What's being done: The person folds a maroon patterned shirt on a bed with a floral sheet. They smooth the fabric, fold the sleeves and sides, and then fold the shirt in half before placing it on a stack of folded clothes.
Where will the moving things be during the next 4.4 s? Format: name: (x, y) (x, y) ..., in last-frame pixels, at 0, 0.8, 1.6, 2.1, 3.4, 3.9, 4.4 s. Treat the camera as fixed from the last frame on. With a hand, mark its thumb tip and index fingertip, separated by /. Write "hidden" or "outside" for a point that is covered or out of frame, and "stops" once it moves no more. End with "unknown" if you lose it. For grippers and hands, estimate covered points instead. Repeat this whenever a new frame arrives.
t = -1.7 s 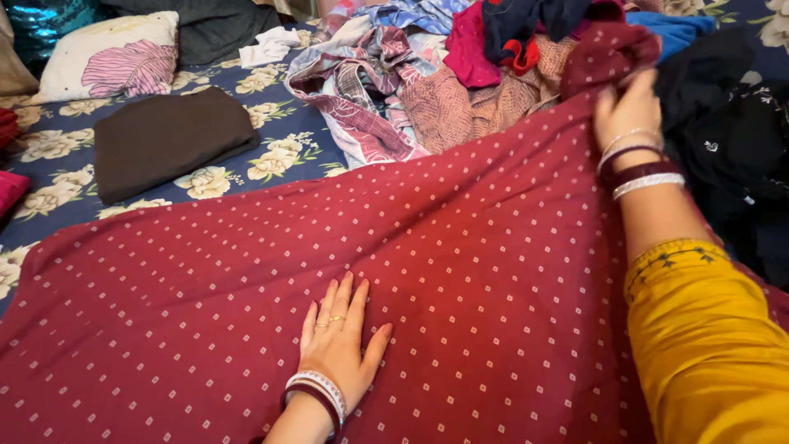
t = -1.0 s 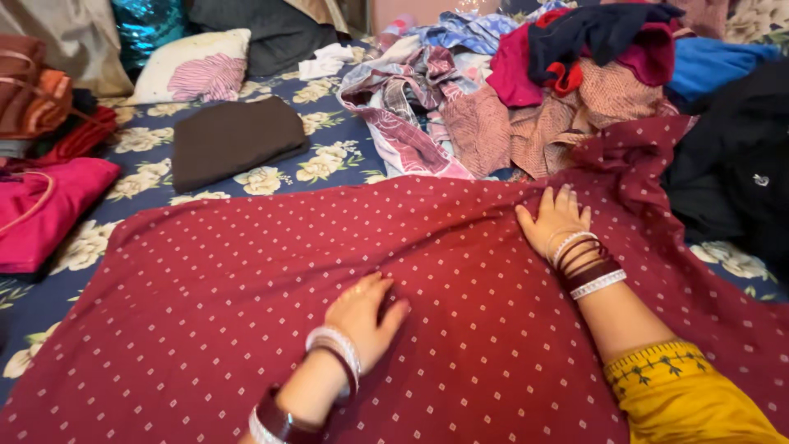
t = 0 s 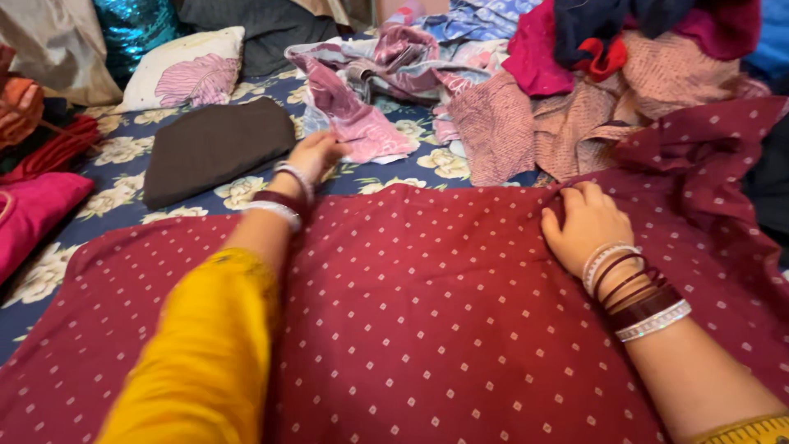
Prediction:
maroon patterned shirt: (438, 314) (407, 321) (418, 334) (442, 364) outside outside outside
left hand: (338, 145)/(332, 132) (151, 246)/(150, 235) (214, 321)/(191, 273) (238, 317)/(203, 294) outside outside outside
right hand: (547, 215)/(568, 195) (554, 213)/(573, 183) (514, 290)/(513, 241) (546, 311)/(571, 268) outside outside outside

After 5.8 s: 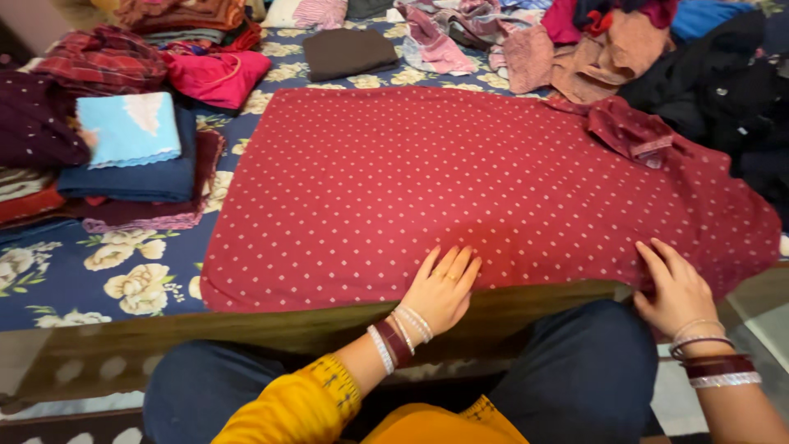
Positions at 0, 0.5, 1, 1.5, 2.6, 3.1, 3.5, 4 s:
maroon patterned shirt: (475, 191) (472, 188) (478, 186) (474, 182) (460, 182) (458, 183) (454, 174) (443, 172)
left hand: (467, 293)/(476, 258) (425, 264)/(428, 259) (211, 271)/(227, 251) (141, 270)/(192, 257) (228, 182)/(229, 182) (244, 187)/(230, 189) (380, 215)/(360, 180) (277, 211)/(263, 187)
right hand: (640, 294)/(640, 243) (671, 277)/(649, 249) (714, 271)/(694, 242) (739, 245)/(711, 229) (670, 181)/(667, 182) (659, 191)/(661, 189) (464, 198)/(475, 167) (415, 229)/(422, 194)

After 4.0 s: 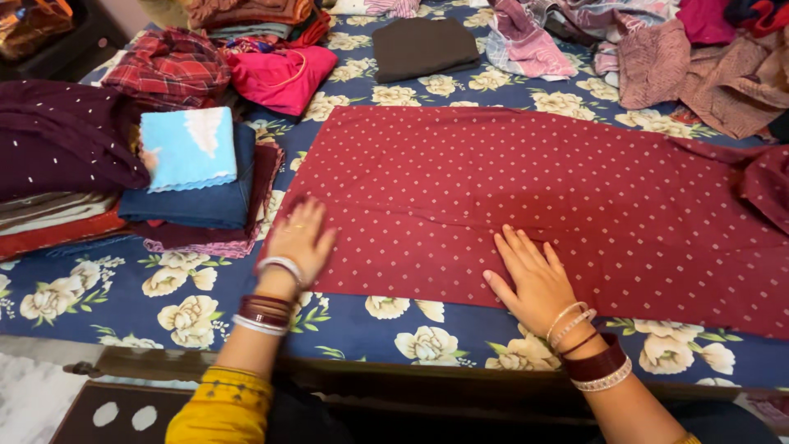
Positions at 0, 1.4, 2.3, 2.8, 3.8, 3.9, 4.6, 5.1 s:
maroon patterned shirt: (530, 210) (565, 243) (564, 231) (553, 229) (555, 229) (564, 228) (545, 228) (530, 218)
left hand: (335, 233)/(322, 204) (725, 372)/(723, 319) outside outside (615, 268)/(657, 254) (601, 278)/(642, 264) (590, 221)/(561, 211) (597, 224)/(583, 222)
right hand: (489, 276)/(502, 234) outside outside outside outside outside outside outside

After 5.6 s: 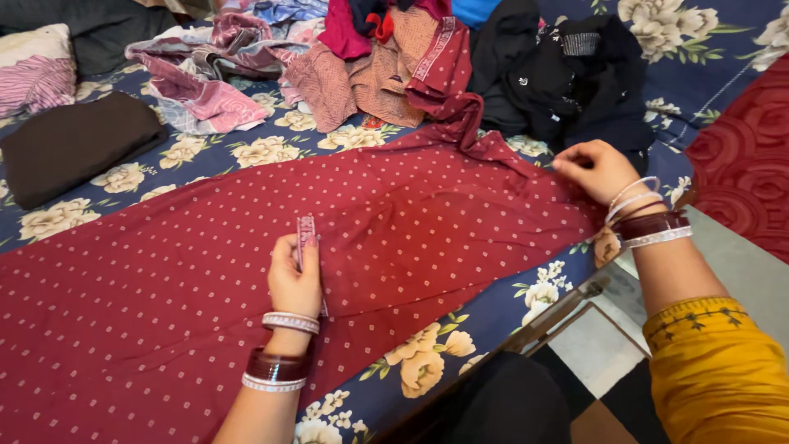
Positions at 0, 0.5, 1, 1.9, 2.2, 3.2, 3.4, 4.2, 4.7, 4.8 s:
maroon patterned shirt: (259, 265) (262, 269) (265, 262) (264, 273) (262, 275) (280, 289) (281, 284) (257, 280) stops
left hand: (314, 240)/(313, 243) (318, 243)/(317, 246) (314, 243)/(316, 245) (307, 232)/(314, 243) (307, 249)/(310, 258) (300, 184)/(302, 159) (313, 192)/(303, 165) (317, 296)/(304, 262) (320, 316)/(296, 274) (319, 322)/(293, 278)
right hand: (555, 165)/(562, 164) (574, 169)/(583, 165) (506, 131)/(506, 130) (466, 192)/(469, 185) (478, 171)/(475, 167) (604, 181)/(601, 162) (572, 212)/(581, 171) (609, 191)/(605, 187) (525, 221)/(521, 190) (529, 219)/(522, 186)

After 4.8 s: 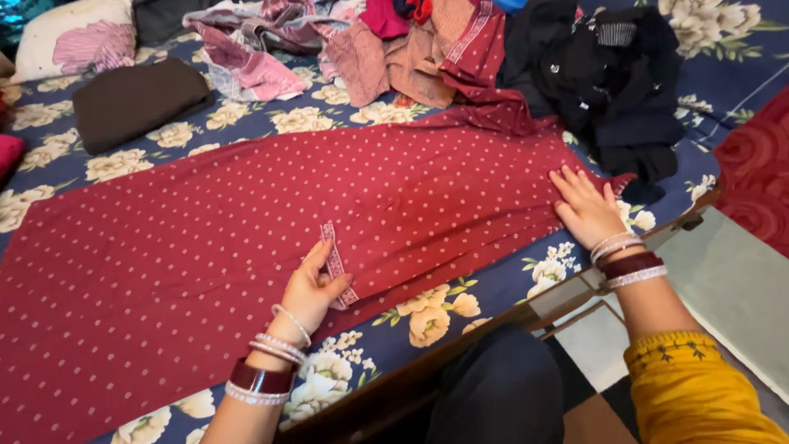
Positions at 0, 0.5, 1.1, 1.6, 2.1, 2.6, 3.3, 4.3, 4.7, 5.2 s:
maroon patterned shirt: (296, 241) (301, 243) (310, 247) (304, 242) (304, 238) (319, 228) (312, 230) (320, 238) (331, 257) (346, 233)
left hand: (350, 282)/(330, 241) (353, 282)/(333, 244) (354, 281)/(324, 241) (396, 256)/(366, 221) (396, 260)/(364, 224) (363, 311)/(335, 260) (55, 434)/(9, 382) outside/(15, 406) outside/(22, 438) (52, 382)/(69, 339)
right hand: (557, 209)/(553, 177) (495, 255)/(494, 243) (492, 216)/(489, 211) (405, 248)/(403, 212) (528, 207)/(536, 179) (541, 219)/(561, 189) (504, 258)/(481, 224) (543, 242)/(516, 205) (568, 245)/(537, 218) (609, 222)/(629, 193)

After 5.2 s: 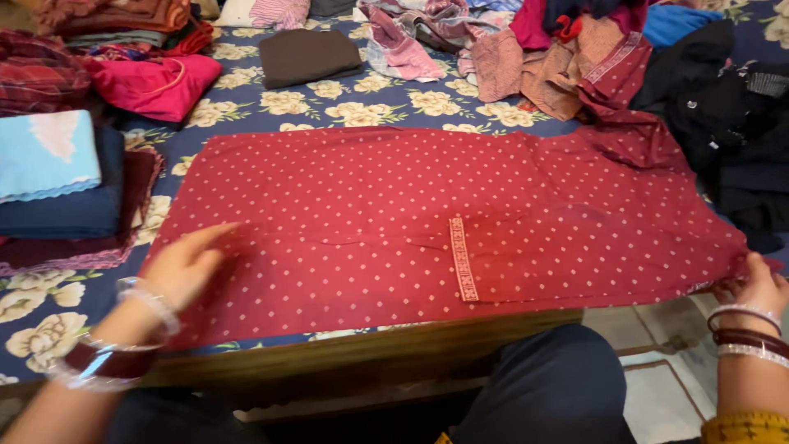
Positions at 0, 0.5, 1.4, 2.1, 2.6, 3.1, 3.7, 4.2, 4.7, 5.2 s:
maroon patterned shirt: (438, 222) (422, 231) (428, 242) (437, 227) (435, 252) (436, 243) (431, 260) (442, 261) (443, 262) (433, 268)
left hand: (215, 257)/(230, 230) (360, 241)/(350, 215) (401, 236)/(388, 207) (400, 232)/(391, 197) (271, 170)/(267, 151) (243, 165)/(228, 158) (170, 243)/(168, 233) (176, 266)/(188, 249) (178, 270)/(190, 253) (330, 234)/(316, 205)
right hand: (726, 280)/(758, 257) (760, 267)/(788, 264) (675, 190)/(693, 183) (622, 161)/(624, 158) (539, 165)/(536, 149) (539, 159)/(540, 157) (601, 222)/(602, 225) (591, 238)/(594, 239) (604, 241)/(605, 243) (484, 210)/(487, 193)

